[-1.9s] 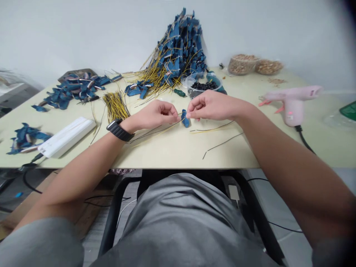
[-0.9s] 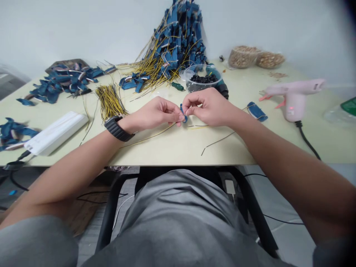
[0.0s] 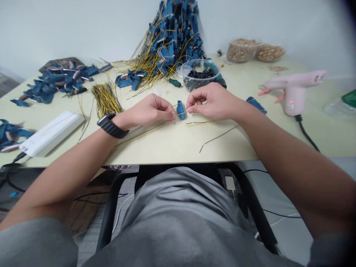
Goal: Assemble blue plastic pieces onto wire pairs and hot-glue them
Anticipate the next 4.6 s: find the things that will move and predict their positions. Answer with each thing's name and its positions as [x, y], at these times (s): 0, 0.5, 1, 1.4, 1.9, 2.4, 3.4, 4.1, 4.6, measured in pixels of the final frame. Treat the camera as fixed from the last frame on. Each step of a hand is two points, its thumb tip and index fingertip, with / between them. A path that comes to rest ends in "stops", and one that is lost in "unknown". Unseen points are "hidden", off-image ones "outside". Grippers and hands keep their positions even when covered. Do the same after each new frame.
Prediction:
left hand: [176, 118]/[172, 121] [183, 125]/[184, 100] [183, 122]/[178, 111] [185, 123]/[177, 117] [180, 115]/[178, 117] [180, 116]/[178, 118] [181, 114]/[177, 118] stops

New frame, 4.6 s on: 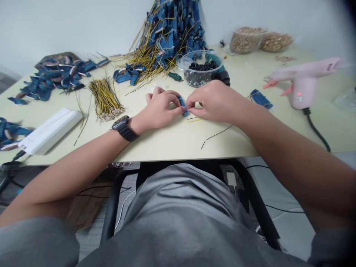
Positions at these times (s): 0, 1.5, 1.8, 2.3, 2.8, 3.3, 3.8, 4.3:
right hand: [189, 109]/[186, 112] [190, 107]/[187, 111] [192, 107]/[188, 113] [191, 108]/[186, 114] [190, 109]/[187, 115] [189, 110]/[187, 114] [182, 108]/[185, 111] [190, 108]/[187, 111]

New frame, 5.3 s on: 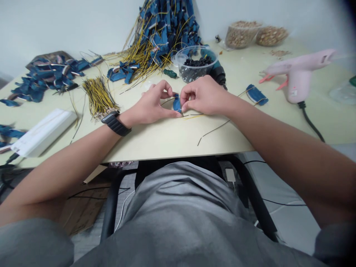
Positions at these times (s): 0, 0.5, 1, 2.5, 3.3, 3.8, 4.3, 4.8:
blue plastic piece with yellow and black wires: [177, 104] [173, 99] [179, 100] [167, 92] [164, 90] [156, 82] [159, 85] [159, 86]
pink hot glue gun: [299, 70] [299, 70] [299, 70] [299, 70] [300, 46] [216, 46] [205, 66] [203, 68]
left hand: [187, 117]/[178, 94] [176, 113]/[167, 92] [182, 98]/[172, 85] [168, 70]/[176, 96] [164, 67]/[173, 94] [153, 62]/[162, 91] [148, 63]/[161, 92] [152, 68]/[161, 92]
right hand: [185, 108]/[183, 110] [179, 97]/[186, 103] [181, 100]/[184, 104] unknown

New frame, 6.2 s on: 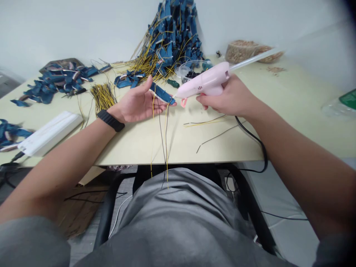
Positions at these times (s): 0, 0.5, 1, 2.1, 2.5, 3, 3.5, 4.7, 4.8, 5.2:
blue plastic piece with yellow and black wires: [162, 93] [162, 94] [163, 94] [164, 95] [164, 95] [164, 96] [165, 96] [168, 100] stops
left hand: [156, 78]/[166, 100] [155, 78]/[167, 99] [155, 77]/[166, 100] [154, 72]/[165, 103] [157, 76]/[164, 103] [157, 78]/[164, 103] [158, 78]/[164, 104] [164, 83]/[166, 105] [161, 82]/[166, 104] [161, 82]/[165, 103]
right hand: [200, 101]/[203, 102] [199, 101]/[203, 102] [200, 101]/[203, 101] [200, 101]/[203, 103] [197, 103]/[202, 102] [196, 102]/[200, 102] [192, 103]/[203, 100] [188, 107]/[200, 102] [189, 107]/[200, 103] [193, 105]/[201, 99]

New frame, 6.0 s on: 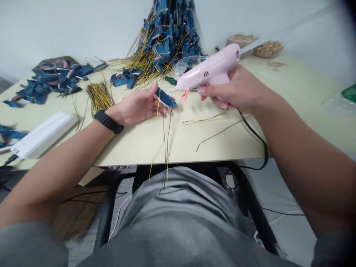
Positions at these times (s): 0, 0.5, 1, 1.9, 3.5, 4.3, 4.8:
blue plastic piece with yellow and black wires: [166, 99] [165, 99] [158, 95] [148, 108] [100, 92] [151, 93] [149, 88]
pink hot glue gun: [213, 70] outside [316, 27] [302, 73] stops
blue plastic piece with yellow and black wires: hidden [255, 103] [255, 103] [255, 103] [113, 21] hidden hidden
left hand: [160, 80]/[169, 102] [162, 81]/[172, 102] [150, 74]/[169, 99] [133, 73]/[159, 113] [13, 71]/[132, 101] [124, 58]/[161, 95] [134, 59]/[163, 87]
right hand: [192, 97]/[202, 90] [277, 32]/[272, 40] unknown

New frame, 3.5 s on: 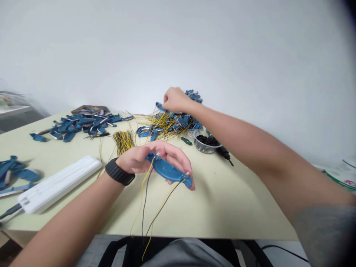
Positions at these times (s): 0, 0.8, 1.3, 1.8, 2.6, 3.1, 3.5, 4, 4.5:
blue plastic piece with yellow and black wires: [169, 171] [176, 153] [182, 155] [174, 128] [238, 162] [245, 167] [246, 172] [244, 172] [243, 172]
left hand: [138, 164]/[178, 171] [165, 130]/[182, 155] [174, 134]/[187, 151] [157, 116]/[179, 133] [226, 169]/[217, 160] [259, 182]/[243, 163] [256, 187]/[241, 172] [253, 188]/[240, 169] [249, 187]/[239, 170]
right hand: [167, 108]/[166, 108] [180, 140]/[185, 145] [191, 154]/[195, 163] [192, 129]/[180, 128] [243, 161]/[244, 165] [250, 172]/[253, 174] [253, 172]/[253, 175] [250, 172]/[249, 172] [248, 171]/[249, 170]

